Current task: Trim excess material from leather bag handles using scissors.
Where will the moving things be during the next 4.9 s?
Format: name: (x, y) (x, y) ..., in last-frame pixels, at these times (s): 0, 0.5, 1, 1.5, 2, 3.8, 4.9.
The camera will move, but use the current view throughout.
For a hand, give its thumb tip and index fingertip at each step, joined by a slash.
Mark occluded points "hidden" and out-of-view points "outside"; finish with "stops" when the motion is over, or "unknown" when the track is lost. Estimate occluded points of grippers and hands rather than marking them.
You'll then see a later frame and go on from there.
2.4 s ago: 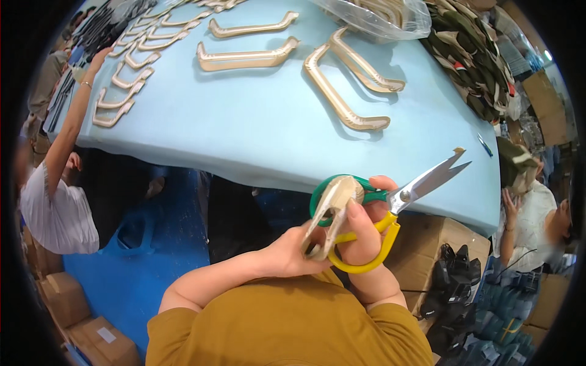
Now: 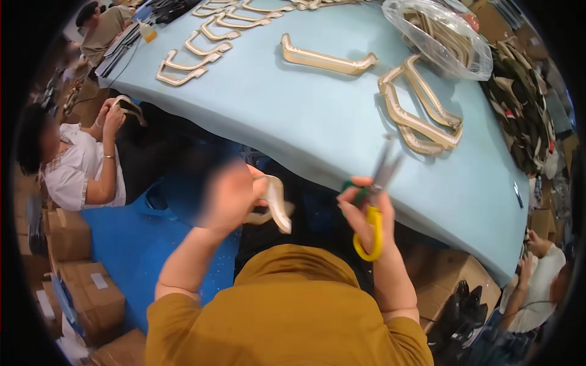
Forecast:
scissors with yellow and green handles: (374, 194) (348, 205) (349, 201) (352, 203) (355, 210) (356, 198) (366, 212)
beige leather bag handle: (273, 201) (310, 209) (309, 212) (312, 209) (303, 202) (294, 194) (300, 224)
small beige leather scrap: (389, 137) (362, 139) (351, 136) (361, 140) (319, 177) (367, 129) (312, 195)
left hand: (262, 183)/(264, 182) (315, 205)/(315, 199) (312, 208)/(314, 199) (313, 209)/(316, 204) (310, 195)/(311, 189) (318, 213)/(327, 198) (307, 218)/(306, 220)
right hand: (346, 208)/(356, 181) (321, 214)/(329, 186) (325, 218)/(328, 191) (326, 216)/(331, 191) (352, 218)/(358, 198) (331, 212)/(334, 194) (372, 217)/(370, 200)

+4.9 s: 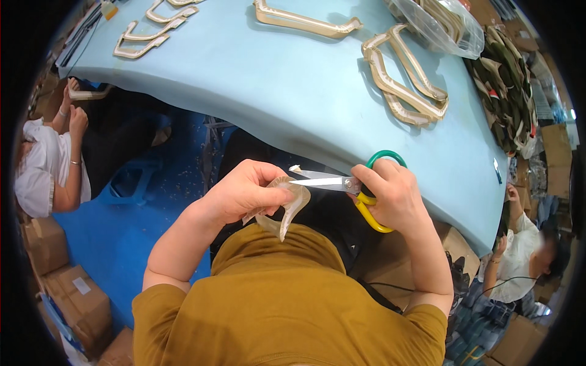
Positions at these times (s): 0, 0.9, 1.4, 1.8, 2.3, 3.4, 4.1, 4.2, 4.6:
scissors with yellow and green handles: (355, 186) (365, 190) (341, 170) (382, 130) (345, 149) (296, 166) (380, 158) (375, 146) (359, 149)
beige leather bag handle: (287, 203) (292, 203) (306, 184) (330, 164) (260, 173) (277, 193) (276, 160) (275, 151) (285, 170)
small beige leather scrap: (295, 168) (314, 164) (351, 96) (347, 87) (341, 74) (258, 95) (324, 78) (337, 76) (371, 72)
left hand: (292, 196)/(291, 198) (298, 196)/(297, 199) (300, 163)/(310, 169) (287, 228)/(298, 194) (241, 169)/(249, 168) (287, 209)/(299, 203) (307, 170)/(310, 156) (307, 156)/(309, 145) (311, 168)/(318, 159)
right hand: (361, 190)/(361, 173) (367, 194)/(368, 182) (312, 189)/(315, 158) (356, 147)/(352, 115) (329, 166)/(315, 139) (285, 181)/(283, 162) (346, 163)/(355, 142) (343, 162)/(348, 138) (334, 168)/(331, 142)

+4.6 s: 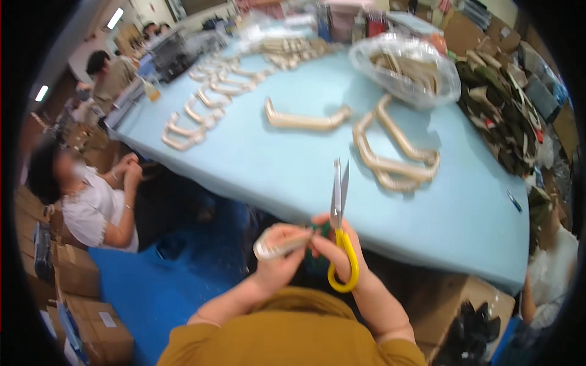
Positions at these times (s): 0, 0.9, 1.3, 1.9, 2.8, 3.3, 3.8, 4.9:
scissors with yellow and green handles: (336, 224) (349, 205) (336, 208) (374, 241) (381, 244) (363, 222) (341, 216) (350, 247)
beige leather bag handle: (282, 244) (296, 230) (265, 218) (314, 236) (323, 237) (306, 238) (317, 247) (332, 273)
small beige leather scrap: (337, 162) (327, 149) (323, 143) hidden hidden (342, 166) (341, 155) (325, 194)
left hand: (304, 243)/(307, 235) (317, 232)/(320, 222) (281, 222)/(286, 210) (323, 239)/(329, 225) (332, 237)/(337, 224) (300, 221)/(308, 213) (294, 249)/(305, 248) (321, 265)/(321, 260)
right hand: (316, 241)/(315, 222) (330, 226)/(329, 205) (315, 224)/(320, 201) (378, 247)/(381, 233) (390, 245)/(389, 237) (352, 239)/(360, 223) (327, 234)/(331, 210) (335, 264)/(330, 242)

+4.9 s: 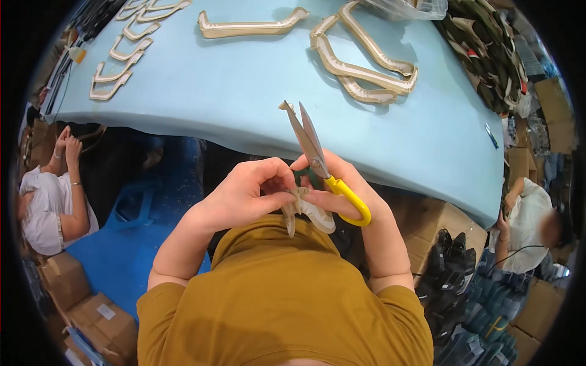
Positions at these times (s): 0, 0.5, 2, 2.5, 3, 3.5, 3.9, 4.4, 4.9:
scissors with yellow and green handles: (322, 172) (331, 164) (325, 186) (306, 185) (312, 181) (316, 188) (310, 193) (389, 175) (419, 190)
beige leather bag handle: (304, 207) (302, 197) (281, 199) (281, 183) (287, 184) (287, 204) (282, 220) (312, 197) (385, 53)
small beige leather scrap: (285, 106) (306, 95) (303, 122) (303, 116) (308, 116) (295, 127) (294, 127) (428, 123) (439, 143)
left hand: (289, 199)/(288, 192) (297, 186)/(299, 178) (265, 180)/(266, 179) (280, 180)/(275, 175) (285, 185)/(281, 176) (293, 209)/(295, 206) (290, 227)/(294, 221) (312, 230)/(320, 212) (399, 62)/(420, 49)
right hand: (306, 196)/(297, 168) (312, 186)/(307, 157) (304, 205)/(307, 176) (285, 198)/(286, 172) (293, 194)/(293, 173) (300, 202)/(300, 175) (294, 214)/(287, 191) (365, 184)/(365, 162) (410, 203)/(398, 182)

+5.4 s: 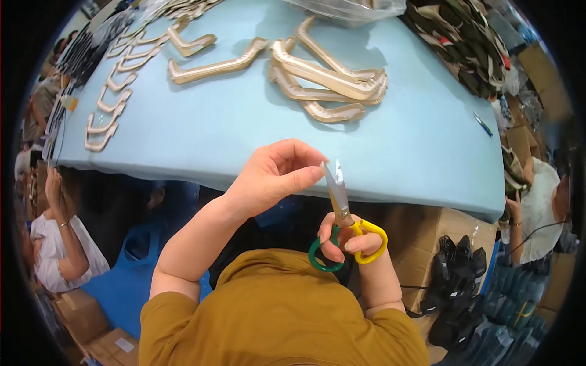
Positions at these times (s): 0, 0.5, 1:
scissors with yellow and green handles: (344, 218) (304, 231) (324, 226)
small beige leather scrap: (323, 166) (264, 178) (176, 204)
left hand: (316, 175)/(325, 158) (258, 183)/(263, 181) (176, 213)/(177, 210)
right hand: (353, 248)/(325, 236) (321, 260)/(294, 259) (342, 257)/(312, 253)

